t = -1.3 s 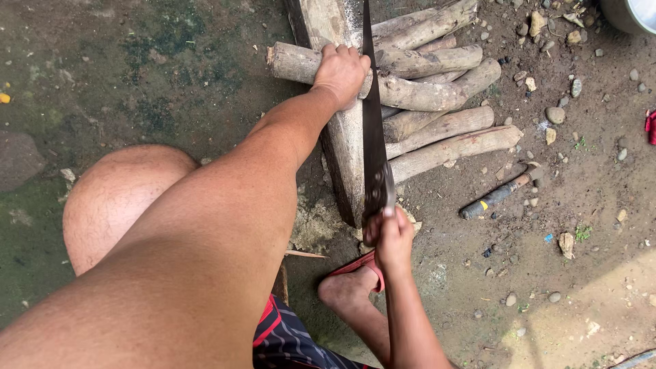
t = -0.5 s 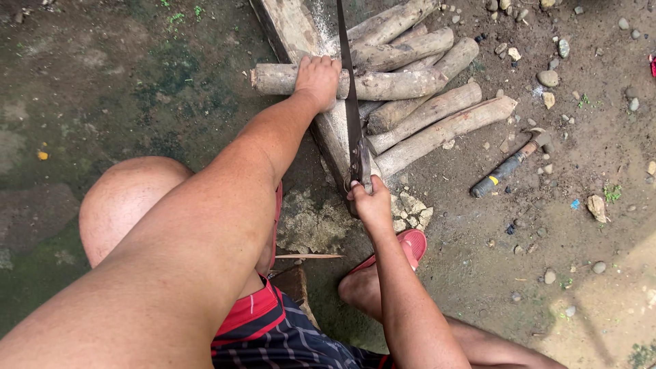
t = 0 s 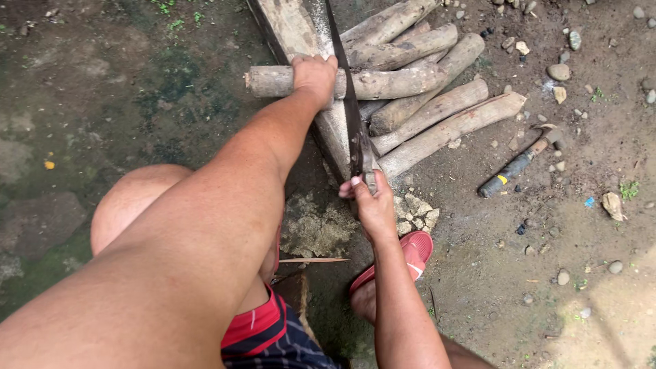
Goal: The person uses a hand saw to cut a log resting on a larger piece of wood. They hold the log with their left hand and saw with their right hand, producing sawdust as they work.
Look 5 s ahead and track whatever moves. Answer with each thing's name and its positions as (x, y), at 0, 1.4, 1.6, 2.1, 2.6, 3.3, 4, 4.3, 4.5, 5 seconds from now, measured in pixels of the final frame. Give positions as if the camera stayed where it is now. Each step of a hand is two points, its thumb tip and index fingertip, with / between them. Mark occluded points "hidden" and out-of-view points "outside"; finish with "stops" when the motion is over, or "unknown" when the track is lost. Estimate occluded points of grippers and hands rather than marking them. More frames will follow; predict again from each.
hand saw with dark blade: (354, 118) (374, 211) (358, 167) (354, 140) (380, 234) (393, 234) (367, 141) (357, 134) (364, 154) (359, 154)
left hand: (323, 92)/(327, 66) (319, 92)/(319, 71) (320, 83)/(322, 69) (323, 77)/(325, 64) (327, 75)/(327, 59) (323, 81)/(325, 63) (319, 94)/(320, 68) stops
right hand: (355, 179)/(356, 171) (402, 298)/(393, 305) (381, 237)/(375, 245) (369, 202)/(366, 213) (405, 354)/(393, 349) (434, 348)/(424, 344) (390, 215)/(386, 228) (376, 205)/(376, 219) (389, 233)/(385, 246) (388, 222)/(382, 233)

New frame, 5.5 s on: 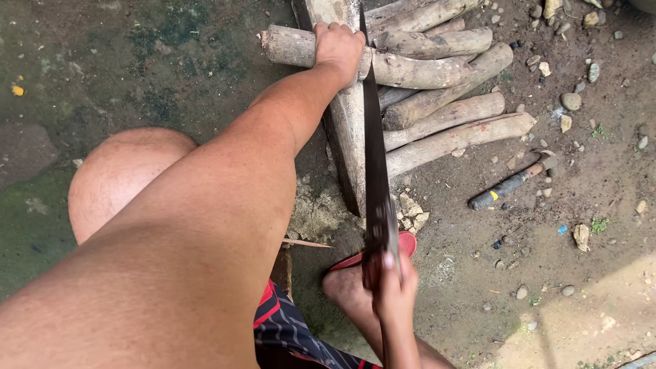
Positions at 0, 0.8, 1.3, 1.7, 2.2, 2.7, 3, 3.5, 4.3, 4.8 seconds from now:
hand saw with dark blade: (376, 169) (365, 86) (371, 203) (368, 128) (370, 114) (370, 177) (368, 94) (369, 143) (365, 91) (376, 208)
right hand: (389, 255)/(379, 262) (373, 133)/(371, 146) (385, 295)/(377, 300) (386, 193)/(379, 207) (384, 166)/(377, 183) (385, 270)/(375, 276) (379, 143)/(375, 155) (383, 218)/(374, 234) (372, 146)/(364, 154) (396, 305)/(385, 316)

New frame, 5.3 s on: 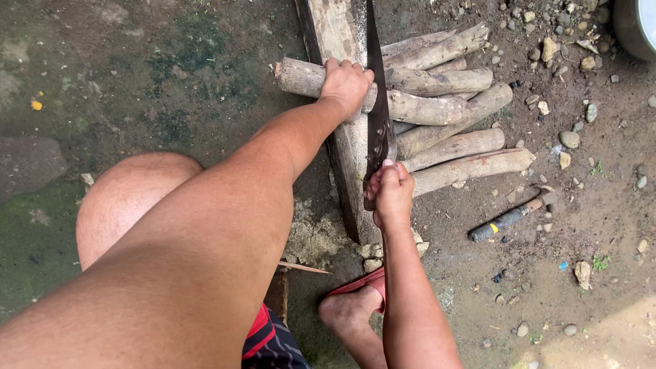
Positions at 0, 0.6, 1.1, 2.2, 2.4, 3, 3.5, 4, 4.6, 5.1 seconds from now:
hand saw with dark blade: (378, 113) (374, 119) (372, 120) (363, 203) (368, 212) (370, 178) (367, 221) (364, 229) (369, 166) (369, 169)
left hand: (350, 100)/(359, 80) (348, 98)/(357, 83) (343, 113)/(353, 91) (344, 107)/(351, 89) (343, 99)/(353, 81) (345, 101)/(353, 85) (348, 97)/(356, 79) (340, 109)/(348, 92) (343, 109)/(351, 88) (343, 107)/(350, 86)
right hand: (387, 163)/(382, 176) (373, 174)/(370, 182) (369, 182)/(365, 189) (361, 294)/(359, 297) (361, 287)/(361, 292) (364, 249)/(363, 257) (369, 325)/(364, 327) (367, 323)/(364, 323) (365, 247)/(363, 253) (369, 253)/(365, 261)

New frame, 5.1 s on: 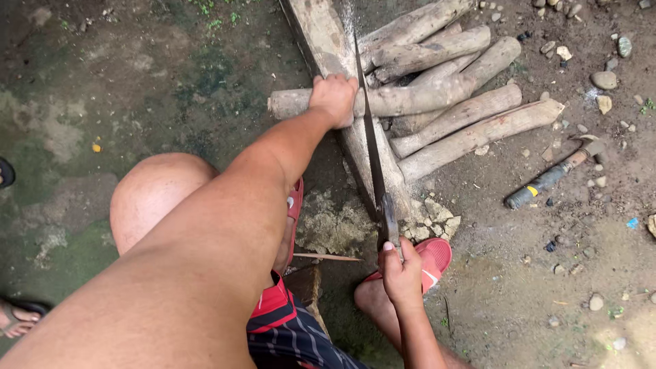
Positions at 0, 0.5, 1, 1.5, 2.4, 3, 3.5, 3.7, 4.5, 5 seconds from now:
hand saw with dark blade: (375, 164) (381, 145) (379, 167) (381, 148) (390, 199) (373, 121) (372, 124) (376, 149) (379, 149) (376, 144)
right hand: (388, 247)/(386, 256) (392, 223)/(389, 233) (395, 245)/(392, 255) (403, 217)/(401, 233) (414, 288)/(408, 300) (389, 174)/(387, 188) (387, 174)/(384, 185) (399, 217)/(396, 230) (406, 218)/(403, 232) (393, 202)/(392, 212)

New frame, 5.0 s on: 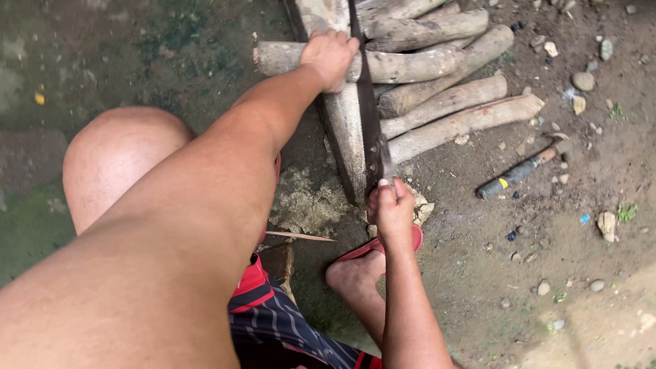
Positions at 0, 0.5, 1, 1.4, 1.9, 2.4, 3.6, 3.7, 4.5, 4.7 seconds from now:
hand saw with dark blade: (370, 118) (367, 117) (377, 202) (374, 133) (377, 152) (378, 165) (378, 189) (371, 167) (364, 128) (377, 201)
right hand: (381, 181)/(379, 191) (368, 188)/(366, 193) (393, 295)/(387, 300) (392, 213)/(387, 224) (393, 230)/(389, 239) (395, 255)/(390, 265) (392, 284)/(385, 291) (388, 254)/(382, 265) (372, 195)/(367, 202) (387, 290)/(381, 289)

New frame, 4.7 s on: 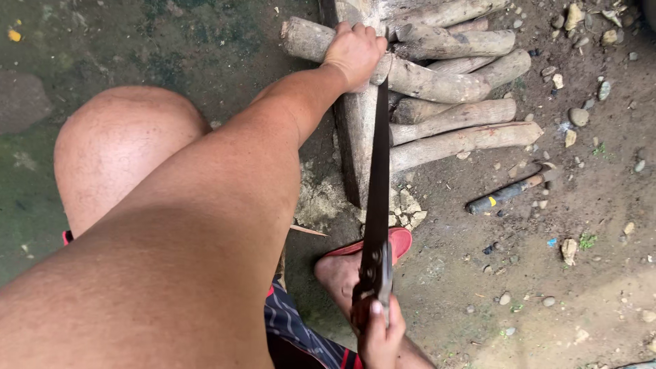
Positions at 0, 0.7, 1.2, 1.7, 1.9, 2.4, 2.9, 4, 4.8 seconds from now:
hand saw with dark blade: (377, 205) (389, 83) (382, 185) (387, 140) (391, 97) (389, 92) (379, 145) (391, 94) (390, 115)
left hand: (357, 74)/(364, 45) (361, 63)/(368, 42) (355, 69)/(361, 46) (358, 71)/(368, 46) (361, 69)/(369, 48) (359, 75)/(365, 51) (368, 64)/(374, 48) (360, 67)/(367, 46) (359, 71)/(369, 46)
right hand: (378, 295)/(370, 293) (389, 130)/(384, 143) (384, 274)/(376, 282) (393, 220)/(385, 230) (393, 149)/(389, 162) (386, 146)/(381, 155) (384, 229)/(378, 236) (394, 145)/(388, 162) (397, 166)/(389, 183)

